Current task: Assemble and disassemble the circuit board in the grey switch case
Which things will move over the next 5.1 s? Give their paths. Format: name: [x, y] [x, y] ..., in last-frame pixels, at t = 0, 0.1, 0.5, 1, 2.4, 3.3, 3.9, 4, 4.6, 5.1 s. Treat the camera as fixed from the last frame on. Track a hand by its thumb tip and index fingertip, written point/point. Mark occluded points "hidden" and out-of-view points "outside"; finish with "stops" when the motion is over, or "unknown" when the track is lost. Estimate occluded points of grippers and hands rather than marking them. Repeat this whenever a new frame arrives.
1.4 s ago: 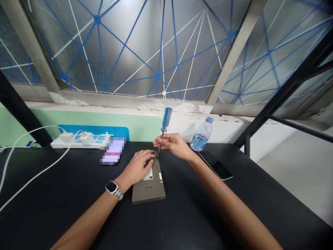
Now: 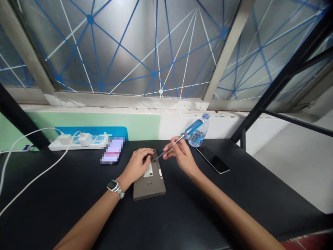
blue-handled screwdriver: [180, 138] [182, 146] [180, 152] [179, 153] [178, 152] [182, 158] [181, 165] stops
grey switch case base with green circuit board: [149, 176] [150, 176] [151, 175] [151, 175] [151, 175] [152, 174] [154, 174] [154, 174] [156, 152] [157, 173]
grey switch case cover: hidden hidden hidden hidden hidden hidden hidden hidden [151, 138] [159, 170]
small screw: hidden hidden [157, 159] [155, 160] hidden [123, 164] stops
left hand: [149, 156]/[156, 155] [146, 155]/[154, 154] [150, 161]/[153, 160] [152, 162]/[153, 164] [122, 156]/[123, 160] [153, 165]/[153, 155] [145, 161]/[138, 167] [145, 161]/[139, 168] [136, 146]/[142, 151] [149, 156]/[154, 156]
right hand: [171, 141]/[172, 141] [171, 148]/[176, 147] [172, 152]/[179, 151] [171, 152]/[177, 152] [171, 151]/[175, 150] [174, 151]/[174, 156] [176, 162]/[179, 160] [167, 164]/[171, 162] [170, 163]/[169, 145] [172, 165]/[165, 160]

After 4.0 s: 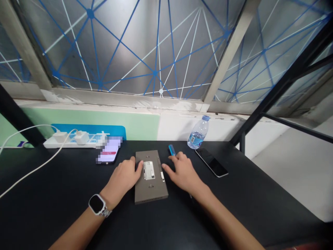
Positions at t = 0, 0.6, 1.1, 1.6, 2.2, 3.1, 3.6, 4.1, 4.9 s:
blue-handled screwdriver: [178, 167] [179, 168] [179, 168] [179, 168] [179, 168] [179, 168] [178, 168] [176, 148] [162, 133]
grey switch case base with green circuit board: [150, 176] [153, 153] [154, 175] [156, 174] [153, 175] [153, 181] [152, 182] [152, 184] [152, 187]
grey switch case cover: hidden [149, 138] [156, 172] [161, 169] [177, 142] [145, 145] stops
left hand: [142, 161]/[136, 169] [133, 146]/[140, 151] [147, 156]/[152, 157] [153, 160]/[152, 154] [151, 161]/[151, 156] [142, 169]/[140, 155] [145, 168]/[140, 154] [154, 156]/[156, 153] [154, 155]/[159, 153]
right hand: [165, 165]/[169, 163] [168, 165]/[167, 146] [169, 167]/[162, 161] [164, 160]/[163, 162] [176, 142]/[176, 134] [153, 150]/[151, 147] [172, 163]/[178, 165] [170, 138]/[171, 143] [159, 134]/[158, 132]

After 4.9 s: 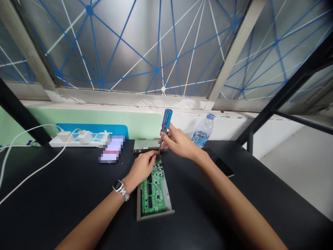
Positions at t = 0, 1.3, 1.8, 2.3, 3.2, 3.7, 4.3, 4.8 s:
left hand: [156, 155]/[162, 152] [158, 152]/[163, 152] [159, 153]/[163, 152] [159, 153]/[162, 151] [159, 152]/[164, 150] [161, 151]/[163, 152] [163, 151]/[165, 154] [159, 152]/[161, 152]
right hand: [161, 134]/[160, 132] [158, 135]/[158, 136] [154, 133]/[165, 137] [155, 130]/[164, 138] [157, 133]/[155, 138] [158, 142]/[160, 144] [155, 143]/[158, 146] [159, 143]/[158, 143]

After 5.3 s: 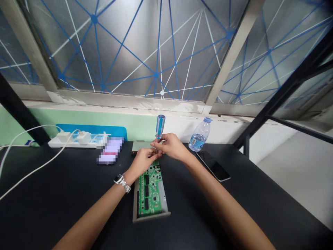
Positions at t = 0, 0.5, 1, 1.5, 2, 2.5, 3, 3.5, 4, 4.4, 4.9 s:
blue-handled screwdriver: [159, 138] [159, 137] [158, 136] [157, 137] [157, 136] [155, 137] [175, 138] [177, 157] [176, 159] [174, 160] [172, 161]
small screw: hidden hidden hidden hidden hidden hidden hidden [151, 165] [149, 166] [147, 165] [143, 160]
left hand: [161, 154]/[162, 157] [158, 154]/[159, 156] [157, 155]/[160, 154] [158, 153]/[158, 158] [157, 155]/[160, 155] [159, 155]/[158, 156] [145, 164]/[147, 161] [143, 170]/[145, 169] [144, 168]/[146, 171] [143, 166]/[144, 169] [139, 164]/[141, 165]
right hand: [151, 145]/[155, 148] [154, 146]/[151, 148] [155, 145]/[158, 146] [150, 147]/[150, 146] [154, 146]/[157, 147] [151, 147]/[154, 148] [166, 143]/[166, 145] [168, 158]/[175, 158] [166, 159]/[173, 159] [165, 160]/[170, 160] [167, 157]/[168, 161]

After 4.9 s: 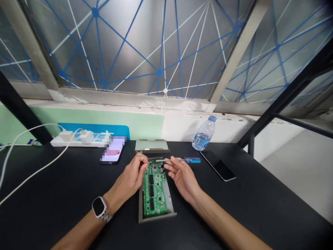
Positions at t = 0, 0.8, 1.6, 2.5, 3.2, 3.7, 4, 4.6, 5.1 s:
blue-handled screwdriver: [177, 160] [184, 158] [162, 134] [155, 136] stops
grey switch case base with green circuit board: [156, 188] [156, 188] [162, 190] stops
small screw: [148, 160] hidden [125, 164] stops
left hand: [144, 163]/[146, 165] [124, 161]/[124, 164] [151, 164]/[157, 156] [153, 157]/[154, 155] [153, 156]/[154, 155] [153, 156]/[154, 155] [152, 157]/[154, 156] [153, 156]/[154, 157] [152, 164]/[155, 155]
right hand: [172, 157]/[173, 160] [174, 157]/[176, 160] [156, 148]/[158, 149] [150, 141]/[150, 146] [149, 142]/[151, 148] [149, 142]/[150, 148] [150, 143]/[150, 149] [150, 136]/[161, 141] [148, 137]/[157, 140]

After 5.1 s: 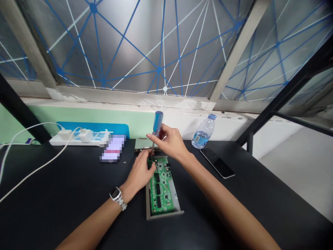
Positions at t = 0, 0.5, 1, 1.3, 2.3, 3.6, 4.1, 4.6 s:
left hand: [153, 162]/[155, 153] [150, 162]/[157, 151] [155, 157]/[157, 148] [155, 152]/[160, 148] [157, 151]/[159, 152] [157, 152]/[158, 156] [153, 153]/[155, 152] [157, 152]/[157, 156]
right hand: [148, 136]/[157, 138] [149, 136]/[155, 138] [151, 135]/[151, 135] [154, 134]/[148, 135] [151, 142]/[148, 142] [148, 143]/[149, 147] [152, 145]/[155, 145] [148, 146]/[149, 147]

